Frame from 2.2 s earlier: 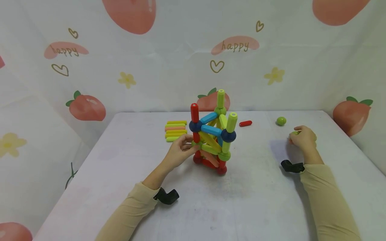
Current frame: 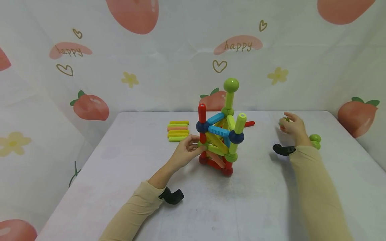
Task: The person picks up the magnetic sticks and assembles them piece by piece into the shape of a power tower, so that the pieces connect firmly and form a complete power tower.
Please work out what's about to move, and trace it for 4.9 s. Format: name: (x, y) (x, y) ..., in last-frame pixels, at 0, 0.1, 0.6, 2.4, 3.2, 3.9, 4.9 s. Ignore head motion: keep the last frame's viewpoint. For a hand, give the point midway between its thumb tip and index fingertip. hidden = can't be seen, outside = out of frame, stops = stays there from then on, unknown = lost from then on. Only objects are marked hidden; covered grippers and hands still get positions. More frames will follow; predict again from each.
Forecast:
magnetic stick tower: (218, 144) (218, 144) (218, 144) (218, 145) (221, 144) (233, 146) (230, 146)
green magnetic ball: (284, 121) (283, 123) (273, 106) (245, 108) (252, 107) hidden (264, 107)
green magnetic ball: (315, 145) (315, 145) (315, 145) (315, 145) (289, 118) (245, 115) (215, 113)
left hand: (202, 145) (202, 145) (202, 145) (202, 144) (205, 148) (212, 159) (208, 158)
right hand: (282, 116) (281, 120) (270, 102) unknown

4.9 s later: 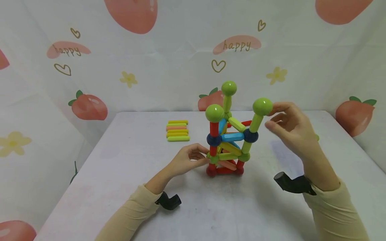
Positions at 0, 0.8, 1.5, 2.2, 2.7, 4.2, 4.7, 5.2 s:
long light green stick: (179, 139) (179, 139) (197, 119) (218, 101) (224, 106) stops
long yellow stick: (177, 135) (177, 135) (177, 135) (177, 135) (177, 135) (188, 102) (222, 101) (237, 118)
left hand: (207, 158) (170, 140) (192, 129) (214, 124) (211, 123) (176, 110) (208, 98) (231, 110)
right hand: (265, 117) (250, 132) stops

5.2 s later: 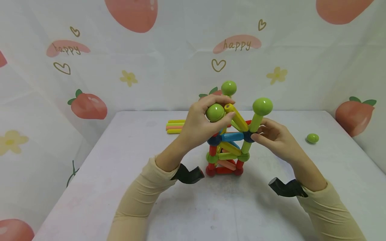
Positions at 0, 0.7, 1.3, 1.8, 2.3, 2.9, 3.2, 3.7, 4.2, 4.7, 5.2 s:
magnetic stick tower: (229, 145) (228, 145) (229, 145) (229, 145) (229, 145) (228, 145) (221, 143) (210, 140) stops
green magnetic ball: (229, 88) (229, 88) (229, 88) (229, 88) (229, 88) (229, 88) (228, 88) (223, 89) stops
green magnetic ball: (262, 106) (262, 106) (262, 106) (262, 106) (262, 106) (262, 106) (252, 112) (232, 114) (233, 115) (228, 114) (225, 114)
green magnetic ball: (215, 112) (215, 112) (215, 112) (215, 112) (215, 112) (215, 112) (203, 109) (188, 102) hidden hidden hidden
long light green stick: (225, 104) (225, 104) (225, 104) (225, 104) (225, 104) (225, 104) (219, 106) (208, 108) hidden hidden hidden
long yellow stick: (237, 118) (237, 125) (237, 126) (236, 125) (236, 125) (236, 125) (223, 125) (208, 125) (212, 130) stops
long yellow stick: (174, 131) (174, 131) (174, 131) (174, 131) (177, 132) (180, 125) (180, 100) (211, 97) (221, 111) hidden hidden
left hand: (231, 109) (228, 118) (223, 119) (182, 119) (167, 132) (172, 120) (169, 93) (205, 92) (223, 111) (223, 111) (223, 105)
right hand: (249, 132) (249, 131) (249, 132) (249, 132) (249, 132) (247, 133) (239, 137) (222, 139) (221, 139) (223, 133) (222, 133)

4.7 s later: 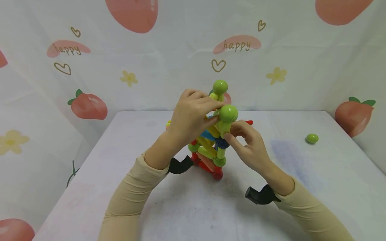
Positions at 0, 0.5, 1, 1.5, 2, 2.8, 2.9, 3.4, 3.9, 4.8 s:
magnetic stick tower: (209, 140) (208, 140) (209, 141) (208, 138) (211, 139) (220, 139) (222, 139) (226, 139) (226, 139) (222, 138)
green magnetic ball: (220, 87) (220, 87) (220, 87) (220, 87) (223, 88) (228, 88) (228, 88) (228, 88) (228, 88) (224, 87)
green magnetic ball: (228, 114) (225, 114) (226, 114) (226, 114) (230, 114) (246, 114) (249, 113) (254, 112) (252, 112) (246, 108)
green magnetic ball: hidden hidden hidden (189, 102) (192, 102) (203, 107) (205, 108) (209, 110) (209, 110) (203, 107)
long light green stick: hidden hidden hidden (209, 103) (212, 104) (219, 105) (220, 105) (221, 104) (221, 104) (216, 104)
long yellow stick: (213, 131) (213, 131) (213, 131) (213, 131) (210, 123) (222, 125) (224, 125) (228, 126) (228, 126) (223, 122)
short red stick: (249, 123) (249, 123) (249, 123) (247, 123) (247, 124) (247, 102) (251, 98) (240, 99) (239, 99) (234, 96)
left hand: (223, 111) (223, 105) (218, 110) (188, 121) (192, 125) (201, 132) (202, 133) (205, 135) (205, 135) (201, 132)
right hand: (223, 133) (222, 133) (223, 133) (230, 128) (245, 120) (250, 105) (251, 99) (245, 95) stops

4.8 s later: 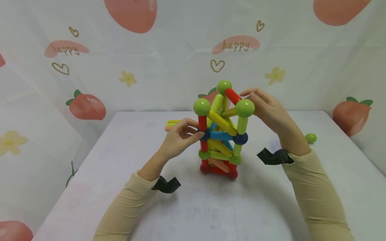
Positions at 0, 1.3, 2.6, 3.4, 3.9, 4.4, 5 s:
magnetic stick tower: (221, 138) (211, 135) (220, 135) (212, 135) (207, 136) (207, 136) (214, 135)
green magnetic ball: (224, 87) (231, 87) (246, 89) (232, 86) (219, 86) stops
green magnetic ball: (245, 108) (217, 112) (226, 111) (226, 111) (225, 111) (226, 111) (237, 109)
green magnetic ball: (202, 107) (192, 92) (205, 90) (196, 93) (188, 100) (187, 101) (195, 104)
long light green stick: (216, 104) (213, 101) hidden (216, 103) (207, 103) (206, 103) (211, 103)
long yellow stick: (222, 123) (203, 116) (213, 115) (209, 117) (205, 120) (205, 120) (215, 121)
short red stick: (233, 96) (225, 98) (236, 100) (229, 96) (222, 96) (221, 96) (227, 96)
short red stick: hidden (235, 109) (226, 85) (215, 90) (204, 93) (203, 93) (207, 94)
left hand: (200, 132) (192, 115) (202, 112) (193, 116) (186, 123) (185, 124) (193, 129)
right hand: (243, 98) (235, 112) (229, 84) (236, 95) (227, 119) (228, 124) (248, 85)

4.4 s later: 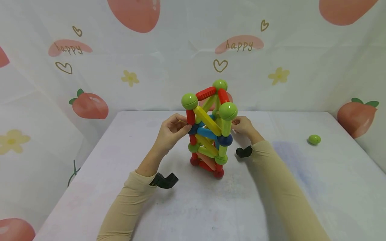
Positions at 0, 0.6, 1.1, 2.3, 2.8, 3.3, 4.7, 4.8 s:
magnetic stick tower: (209, 137) (216, 136) (223, 137) stops
green magnetic ball: (228, 111) (239, 110) (252, 106) stops
green magnetic ball: (189, 101) (197, 105) (206, 107) stops
long yellow stick: (207, 121) (217, 122) (226, 122) stops
long salmon pink stick: (173, 128) (173, 128) (173, 128) (173, 128) (173, 128) (173, 128) (187, 90) (190, 80)
short red stick: (224, 96) (230, 97) (236, 95) stops
short red stick: (206, 93) (210, 95) (216, 94) stops
short light green stick: hidden (250, 82) (230, 101) (229, 108) stops
left hand: (187, 124) (194, 130) (203, 133) (202, 133) (202, 133) (176, 120) (180, 100) (186, 94)
right hand: (231, 124) (251, 86) (239, 103) (238, 109) (250, 107) stops

